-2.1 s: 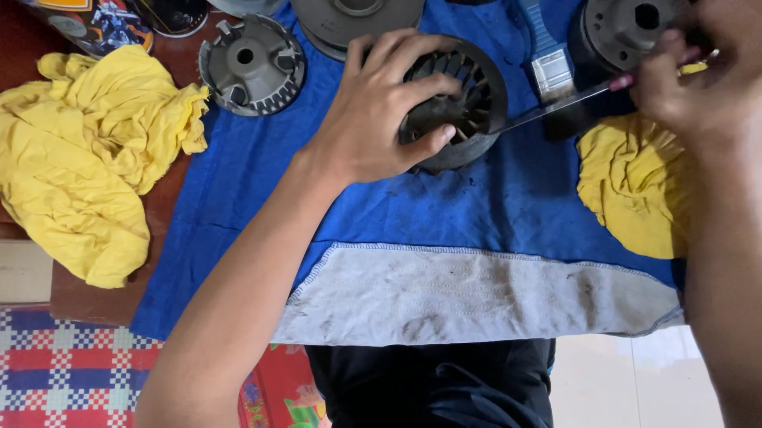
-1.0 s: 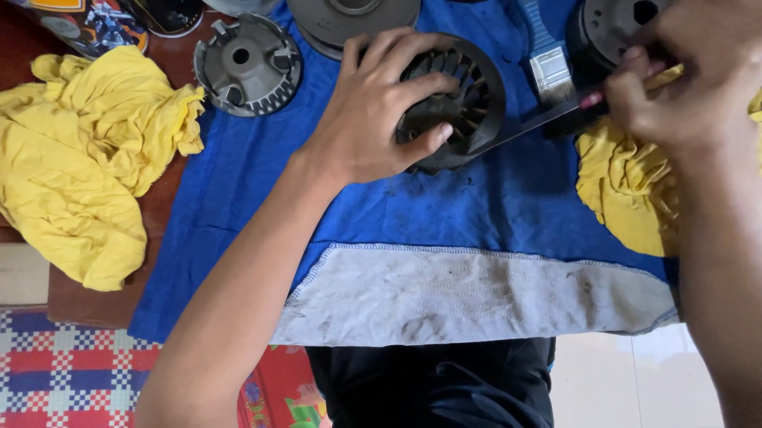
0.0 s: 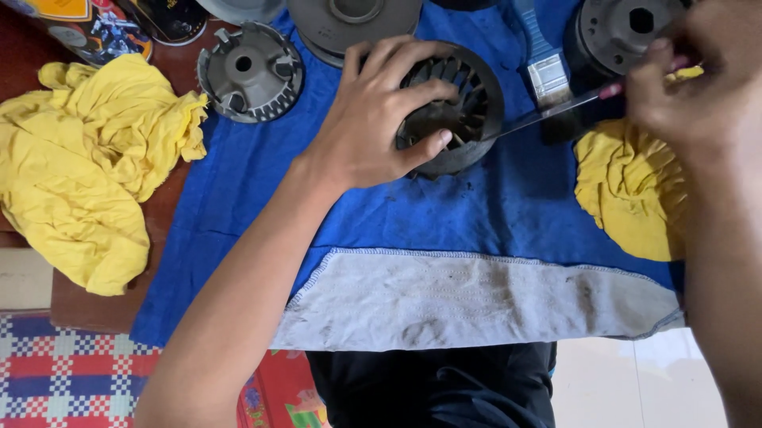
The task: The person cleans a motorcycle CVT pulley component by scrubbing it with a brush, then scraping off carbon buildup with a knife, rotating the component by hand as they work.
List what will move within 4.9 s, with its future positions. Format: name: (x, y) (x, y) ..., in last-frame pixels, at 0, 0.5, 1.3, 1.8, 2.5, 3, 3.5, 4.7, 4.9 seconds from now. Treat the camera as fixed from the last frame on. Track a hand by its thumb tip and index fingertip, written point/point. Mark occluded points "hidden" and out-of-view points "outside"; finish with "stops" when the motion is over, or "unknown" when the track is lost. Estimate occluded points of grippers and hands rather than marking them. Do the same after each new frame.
small knife with pink handle: (588, 96) (566, 114) (562, 121) (562, 111) (568, 102) (579, 96) (541, 103) (530, 112) (529, 113)
right hand: (643, 69)/(640, 61) (643, 67)/(648, 65) (638, 69)/(639, 63) (637, 72)/(648, 72) (640, 62)/(646, 64) (643, 60)/(647, 76) (597, 66)/(613, 85) (568, 68)/(583, 85) (568, 63)/(574, 78)

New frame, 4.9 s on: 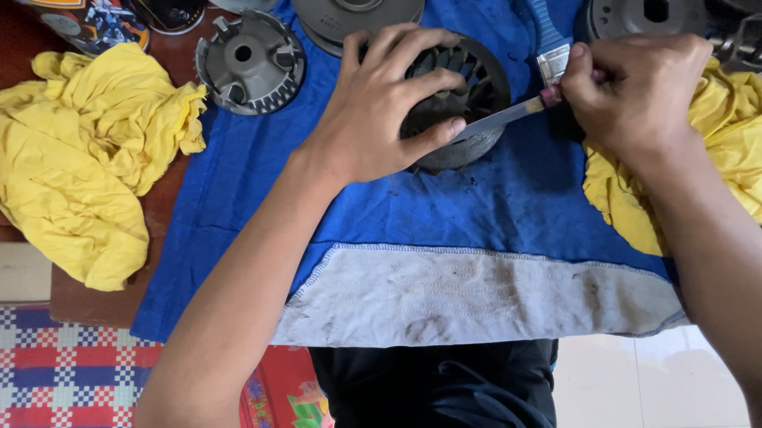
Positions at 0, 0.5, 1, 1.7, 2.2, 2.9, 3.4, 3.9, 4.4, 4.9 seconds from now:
small knife with pink handle: (536, 105) (533, 107) (533, 108) (535, 110) (529, 106) (527, 106) (529, 108) (526, 112) stops
right hand: (577, 52)/(583, 67) (546, 79)/(573, 88) (533, 105)/(566, 92) (535, 108)/(567, 96) (530, 98)/(553, 87) (529, 99)/(548, 89) (532, 101)/(543, 90) (525, 117)/(521, 101) (524, 119)/(503, 107) (527, 123)/(506, 111)

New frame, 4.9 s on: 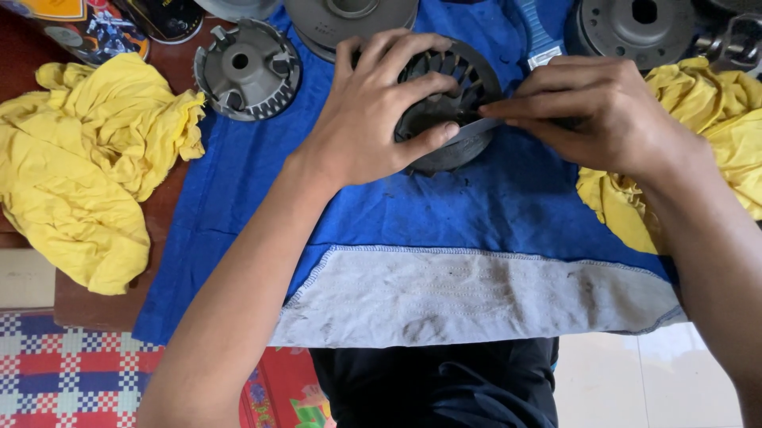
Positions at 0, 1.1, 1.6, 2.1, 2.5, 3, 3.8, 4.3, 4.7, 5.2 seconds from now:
small knife with pink handle: (514, 117) (514, 120) (506, 133) (528, 106) (514, 132) (504, 145) (515, 124) (540, 68) (494, 133) (493, 144)
left hand: (455, 134)/(442, 91) (449, 122)/(444, 90) (449, 129)/(451, 89) (421, 97)/(440, 84) (445, 113)/(444, 78) (440, 117)/(447, 87) (421, 91)/(444, 62) (378, 61)/(405, 45) (387, 69)/(412, 49) (392, 68)/(411, 49)
right hand: (517, 123)/(496, 112) (515, 127)/(483, 115) (502, 141)/(468, 127) (528, 112)/(502, 93) (521, 142)/(487, 125) (513, 158)/(476, 139) (522, 133)/(497, 111) (543, 78)/(534, 50) (498, 150)/(469, 115) (502, 164)/(470, 134)

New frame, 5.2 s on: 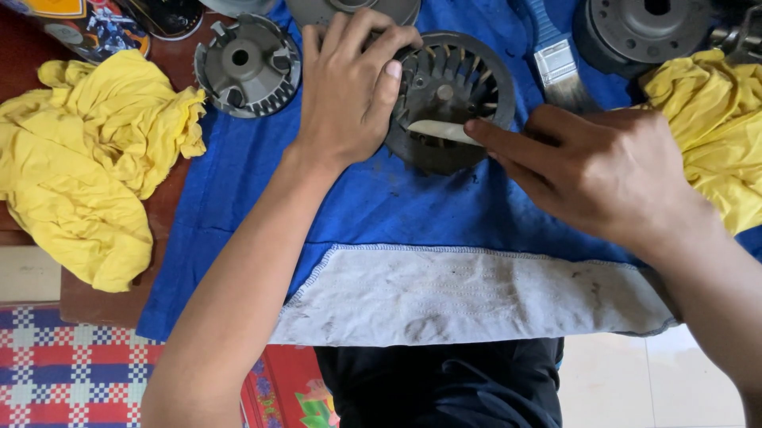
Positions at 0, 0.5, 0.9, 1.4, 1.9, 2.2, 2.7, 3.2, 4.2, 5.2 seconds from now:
small knife with pink handle: (495, 140) (487, 150) (486, 156) (577, 35) (588, 78) (587, 90) (590, 92) (583, 106) (585, 95) (586, 108)
left hand: (393, 63)/(413, 44) (393, 63)/(413, 44) (397, 63)/(414, 44) (468, 137)/(446, 40) (449, 162)/(453, 48) stops
right hand: (505, 161)/(472, 130) (500, 172)/(464, 138) (494, 184)/(464, 144) (599, 40)/(595, 23) (577, 92)/(597, 78) (579, 104)/(593, 88) (579, 103)/(591, 94) (579, 107)/(593, 110) (579, 109)/(587, 107) (587, 118)/(590, 113)

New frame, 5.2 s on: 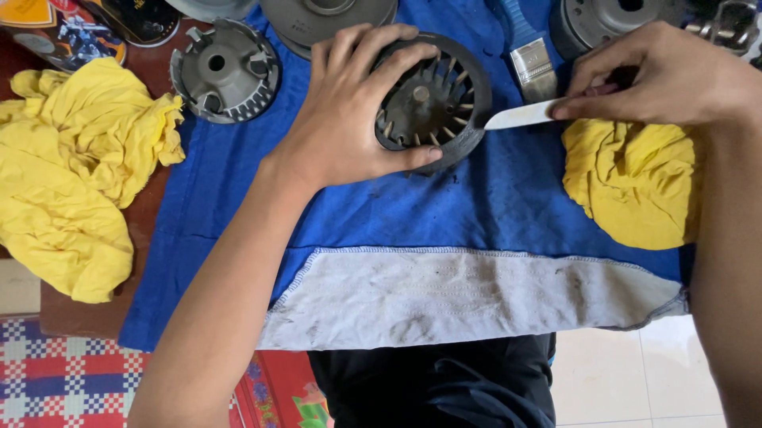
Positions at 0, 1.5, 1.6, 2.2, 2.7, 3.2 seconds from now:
small knife with pink handle: (567, 107) (553, 117) (560, 99) (552, 102) (553, 102) (548, 120)
left hand: (433, 163)/(430, 54) (431, 163)/(430, 53) (432, 163)/(430, 54) (433, 162)/(430, 56) (436, 142)/(429, 56) (437, 136)/(429, 57)
right hand: (568, 117)/(571, 112) (553, 121)/(558, 118) (555, 114)/(557, 110) (545, 118)/(545, 109) (548, 116)/(544, 108) (547, 124)/(552, 117)

